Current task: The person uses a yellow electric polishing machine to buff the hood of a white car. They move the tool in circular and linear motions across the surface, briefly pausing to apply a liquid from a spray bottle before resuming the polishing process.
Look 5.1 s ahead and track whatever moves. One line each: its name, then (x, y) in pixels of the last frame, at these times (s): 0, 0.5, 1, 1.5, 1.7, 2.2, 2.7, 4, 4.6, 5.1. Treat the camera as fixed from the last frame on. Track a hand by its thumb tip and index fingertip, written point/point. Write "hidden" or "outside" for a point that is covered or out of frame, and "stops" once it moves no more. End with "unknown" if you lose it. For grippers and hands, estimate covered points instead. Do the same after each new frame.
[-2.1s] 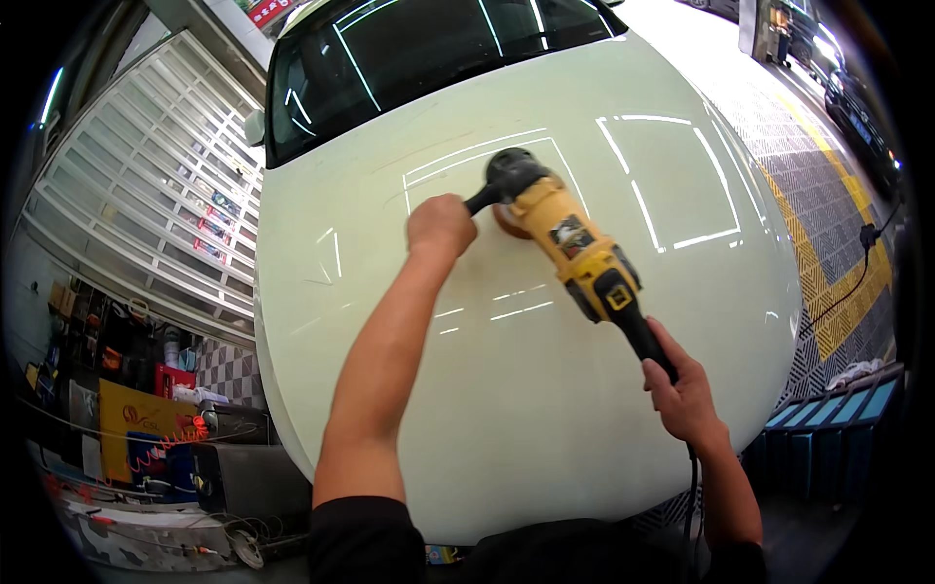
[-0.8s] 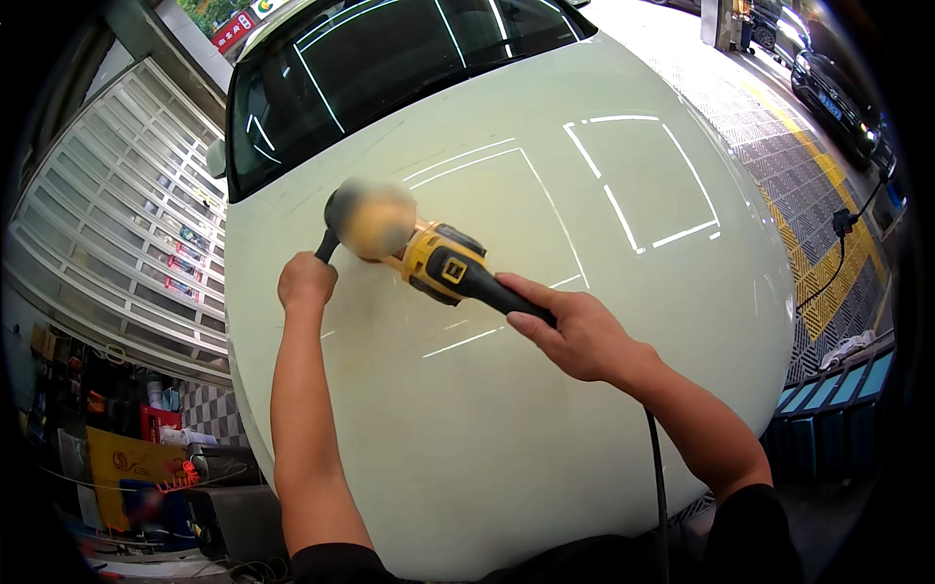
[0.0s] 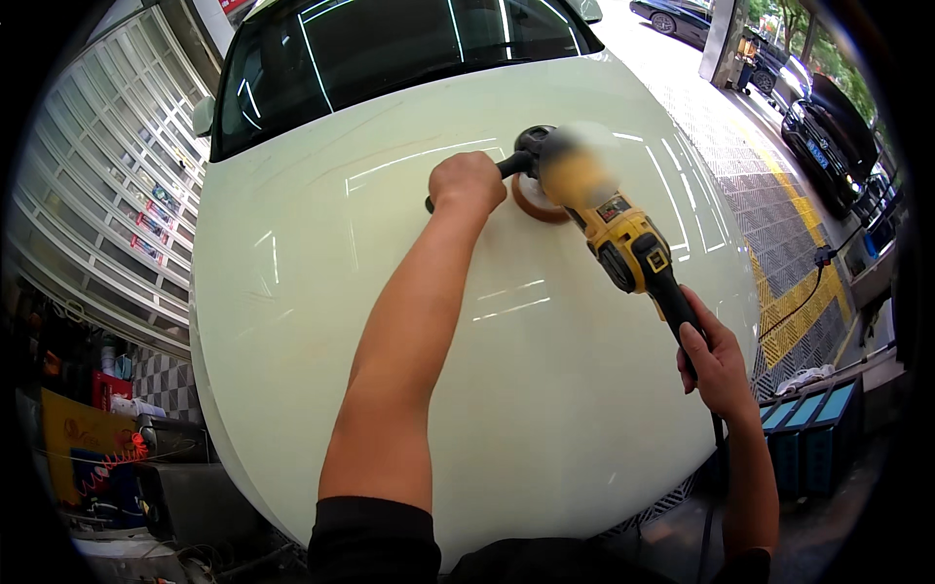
yellow electric polisher: (611, 220) (310, 318) (438, 210) (650, 209) (570, 211) (319, 349) (631, 314) (602, 405) (578, 425) (365, 444)
left hand: (486, 187)/(479, 184) (237, 336)/(238, 338) (325, 220)/(319, 222) (536, 167)/(527, 164) (443, 189)/(436, 188) (249, 358)/(248, 360) (500, 264)/(493, 263) (445, 369)/(440, 374) (440, 384)/(435, 385) (276, 429)/(273, 432)
right hand: (684, 328)/(679, 291) (402, 390)/(390, 347) (547, 289)/(535, 251) (713, 313)/(707, 285) (652, 324)/(646, 286) (436, 440)/(419, 396) (681, 434)/(682, 394) (643, 512)/(648, 473) (630, 532)/(637, 495) (483, 527)/(470, 490)

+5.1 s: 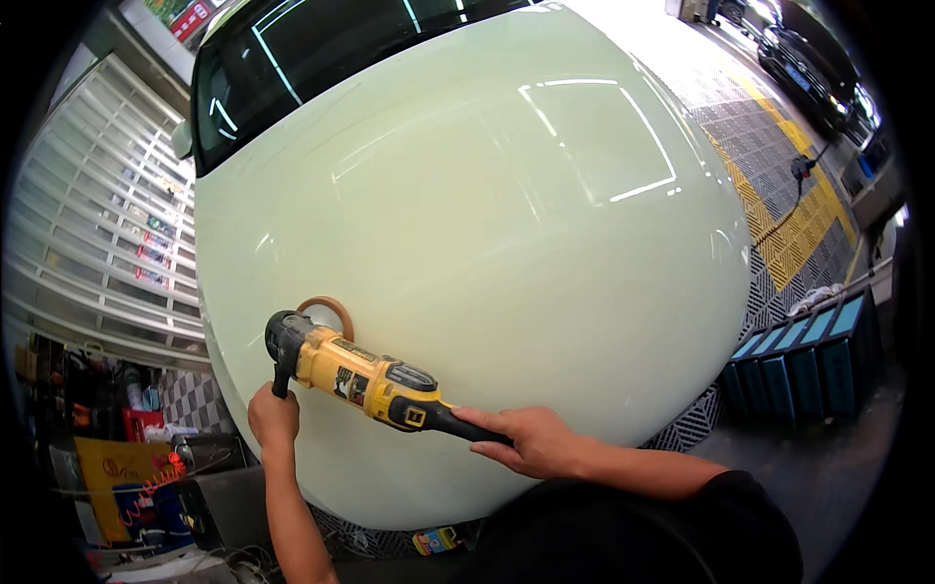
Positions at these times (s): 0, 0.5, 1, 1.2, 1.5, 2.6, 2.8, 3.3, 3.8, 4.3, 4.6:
yellow electric polisher: (365, 384) (710, 267) (468, 153) (318, 217) (309, 190) (350, 140) (318, 167) (422, 100) (476, 84) (567, 76) (512, 77)
left hand: (288, 391)/(286, 395) (621, 194)/(618, 192) (356, 170)/(353, 174) (256, 257)/(255, 261) (255, 234)/(253, 238) (281, 185)/(277, 187) (257, 217)/(254, 219) (325, 140)/(319, 142) (377, 111)/(371, 114) (462, 71)/(455, 71) (408, 90)/(402, 90)
right hand: (482, 448)/(462, 409) (724, 384)/(729, 355) (560, 231)/(553, 198) (402, 258)/(393, 224) (385, 216)/(375, 189) (428, 156)/(424, 141) (398, 174)/(393, 159) (508, 121)/(500, 112) (568, 121)/(558, 112) (637, 129)/(630, 118) (586, 121)/(580, 110)

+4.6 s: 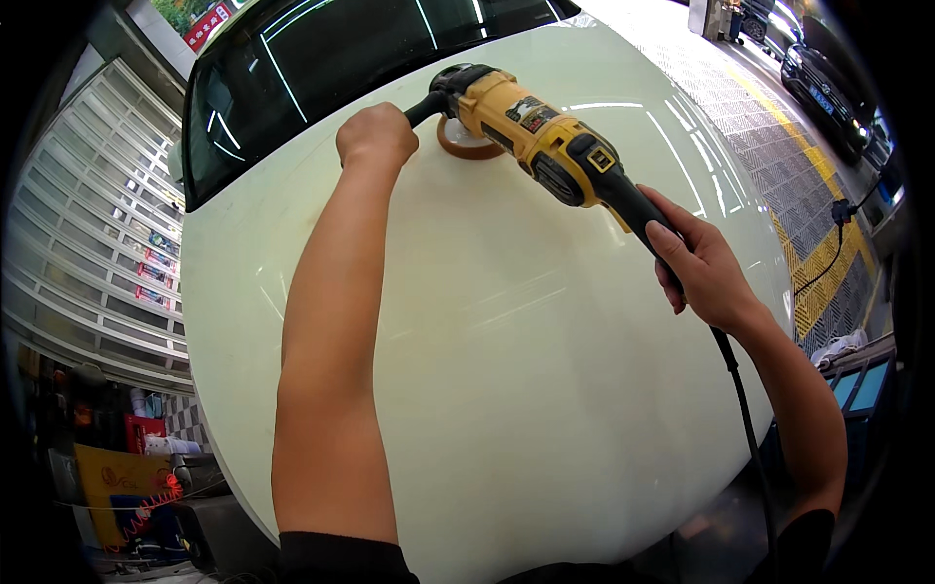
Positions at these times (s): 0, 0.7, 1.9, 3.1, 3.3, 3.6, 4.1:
yellow electric polisher: (539, 133) (255, 274) (645, 152) (503, 118) (596, 121) (537, 139) (286, 300)
left hand: (394, 141)/(389, 141) (209, 316)/(211, 316) (491, 125)/(482, 122) (370, 141)/(362, 139) (451, 119)/(443, 117) (387, 151)/(380, 150) (225, 329)/(225, 328)
right hand: (650, 227)/(637, 197) (328, 320)/(327, 281) (740, 259)/(726, 226) (619, 183)/(606, 162) (704, 204)/(691, 181) (654, 235)/(638, 202) (390, 383)/(376, 328)

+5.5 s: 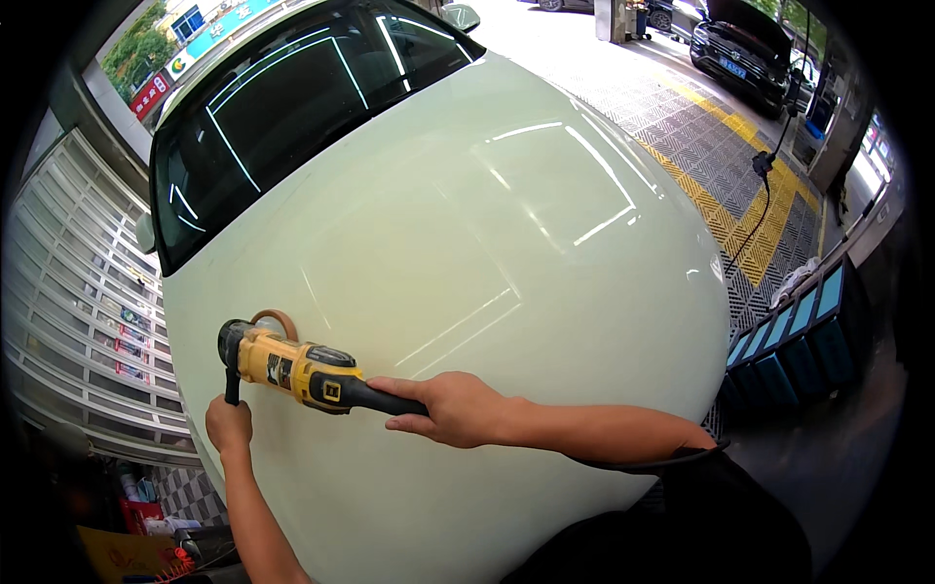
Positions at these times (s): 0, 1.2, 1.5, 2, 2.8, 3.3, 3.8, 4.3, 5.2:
yellow electric polisher: (295, 371) (342, 239) (236, 294) (315, 154) (299, 160) (240, 242) (378, 121) (400, 118) (381, 123)
left hand: (237, 403)/(236, 405) (265, 280)/(259, 286) (204, 340)/(197, 346) (328, 285)/(303, 273) (341, 328)/(316, 316) (234, 248)/(257, 254) (379, 113)/(385, 121) (407, 105)/(411, 117) (382, 102)/(384, 110)
right hand: (397, 425)/(377, 379) (431, 283)/(421, 248) (294, 302)/(289, 279) (360, 168)/(367, 161) (335, 183)/(344, 175) (276, 259)/(280, 244) (403, 170)/(413, 152) (429, 154)/(438, 142) (417, 153)/(422, 146)

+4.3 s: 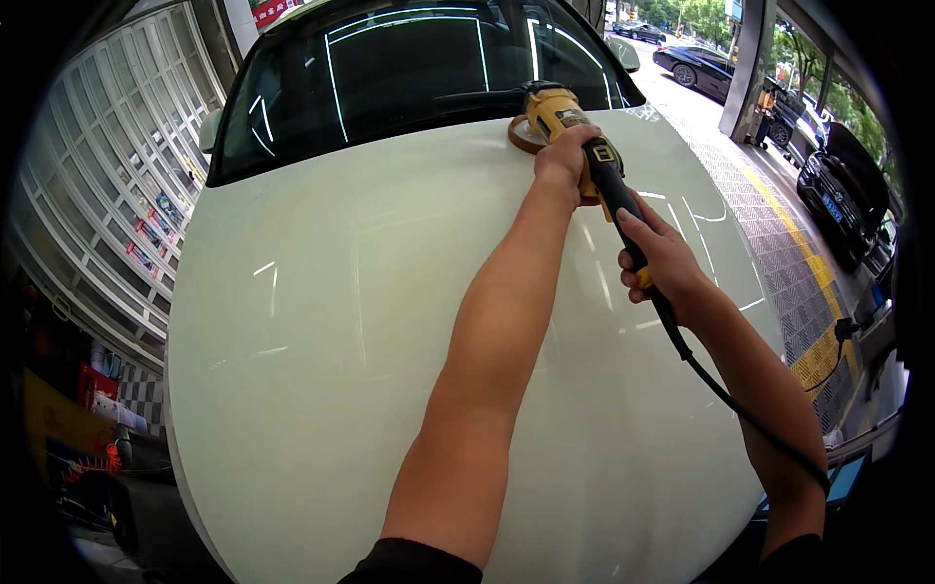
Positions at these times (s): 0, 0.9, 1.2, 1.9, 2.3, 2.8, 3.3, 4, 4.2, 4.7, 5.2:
yellow electric polisher: (581, 142) (548, 134) (653, 166) (257, 248) (483, 144) (614, 159) (322, 196) (655, 174) (652, 173) (322, 210) (482, 166)
left hand: (593, 130)/(583, 145) (555, 108)/(548, 120) (656, 146)/(638, 155) (254, 218)/(278, 221) (489, 118)/(488, 131) (619, 137)/(601, 150) (321, 167)/(335, 172) (656, 145)/(637, 156) (656, 150)/(635, 163) (324, 178)/(343, 184) (489, 138)/(481, 153)
right hand: (616, 214)/(618, 198) (593, 200)/(591, 191) (696, 239)/(690, 232) (300, 332)/(319, 293) (524, 225)/(531, 207) (652, 240)/(650, 225) (357, 277)/(377, 241) (684, 238)/(681, 229) (690, 255)/(684, 241) (367, 306)/(387, 266) (552, 244)/(548, 236)

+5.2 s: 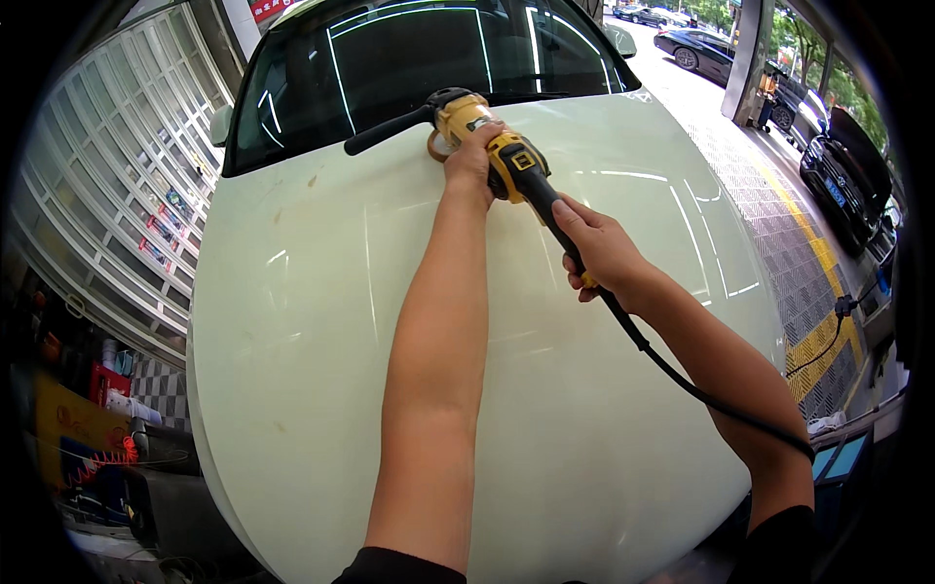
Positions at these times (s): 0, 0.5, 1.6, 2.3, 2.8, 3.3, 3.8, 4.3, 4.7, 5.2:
yellow electric polisher: (497, 146) (506, 129) (579, 149) (636, 202) (718, 235) (351, 335) (721, 338) (605, 407) (374, 493) (753, 461)
left hand: (502, 122)/(494, 136) (508, 108)/(492, 127) (579, 129)/(560, 141) (639, 183)/(621, 178) (721, 218)/(696, 214) (347, 308)/(373, 294) (736, 340)/(709, 311) (627, 410)/(603, 377) (374, 482)/(383, 448) (766, 473)/(750, 435)
right hand: (558, 207)/(555, 204) (557, 182)/(552, 183) (642, 213)/(629, 217) (684, 299)/(669, 282) (754, 324)/(733, 325) (444, 445)/(443, 395) (726, 464)/(717, 435) (627, 539)/(633, 494) outside/(473, 540) (719, 567)/(717, 540)

